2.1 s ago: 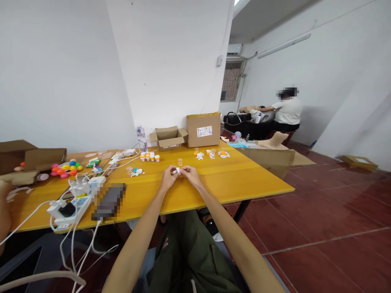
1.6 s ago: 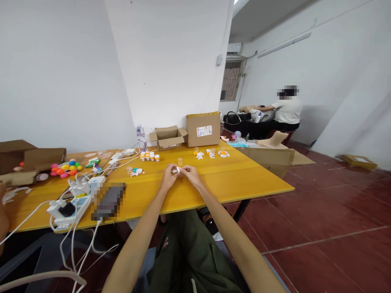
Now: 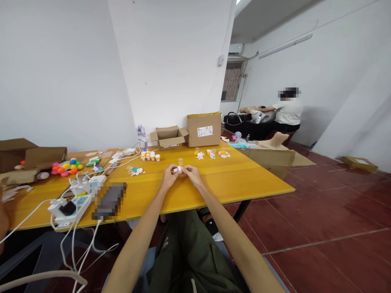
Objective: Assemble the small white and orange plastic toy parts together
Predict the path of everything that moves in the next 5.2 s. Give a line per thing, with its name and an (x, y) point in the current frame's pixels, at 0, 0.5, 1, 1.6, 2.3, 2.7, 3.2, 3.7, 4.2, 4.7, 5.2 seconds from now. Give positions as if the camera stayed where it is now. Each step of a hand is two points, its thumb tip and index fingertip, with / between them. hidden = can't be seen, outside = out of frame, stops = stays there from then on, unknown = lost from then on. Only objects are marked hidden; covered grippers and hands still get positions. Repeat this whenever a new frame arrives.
small white and orange plastic toy: (178, 169) (178, 170) (178, 170) (177, 170) (177, 170) (177, 170) (177, 169) (177, 170) (178, 169) (173, 170) (170, 174)
left hand: (181, 172)/(179, 169) (181, 173)/(178, 168) (181, 172)/(179, 170) (182, 172)/(178, 169) (182, 172)/(178, 169) (181, 172)/(179, 169) (181, 172)/(179, 170) (180, 172)/(179, 169) (180, 173)/(180, 168) (176, 172)/(175, 169) (173, 178)/(172, 175)
right hand: (179, 168)/(180, 172) (178, 168)/(180, 172) (178, 168)/(181, 173) (178, 168)/(180, 173) (178, 168)/(180, 173) (178, 168)/(180, 173) (179, 168)/(180, 172) (179, 167)/(181, 173) (180, 167)/(181, 172) (180, 166)/(179, 169) (180, 166)/(176, 160)

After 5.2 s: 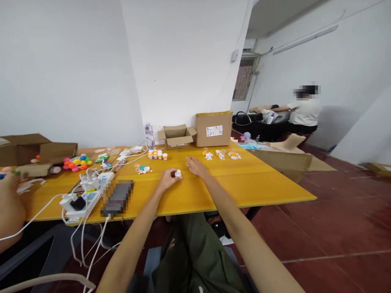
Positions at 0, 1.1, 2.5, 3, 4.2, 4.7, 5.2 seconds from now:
small clear plastic cap: (188, 164) (182, 173) stops
right hand: (188, 165)/(184, 159) (180, 176)/(181, 173) (182, 174)/(182, 176) (182, 171)/(184, 177) (181, 173)/(184, 179) (181, 175)/(183, 177) (181, 176)/(183, 175)

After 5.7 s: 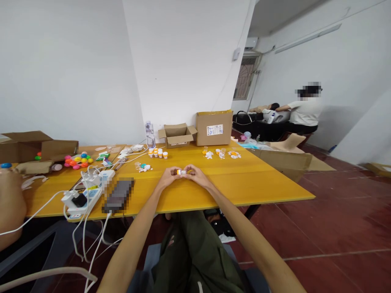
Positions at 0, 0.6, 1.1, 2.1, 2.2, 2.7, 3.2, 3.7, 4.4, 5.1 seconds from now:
left hand: (184, 177)/(182, 172) (184, 175)/(183, 171) (184, 174)/(182, 172) (183, 169)/(181, 171) (182, 169)/(181, 172) (184, 171)/(181, 171) stops

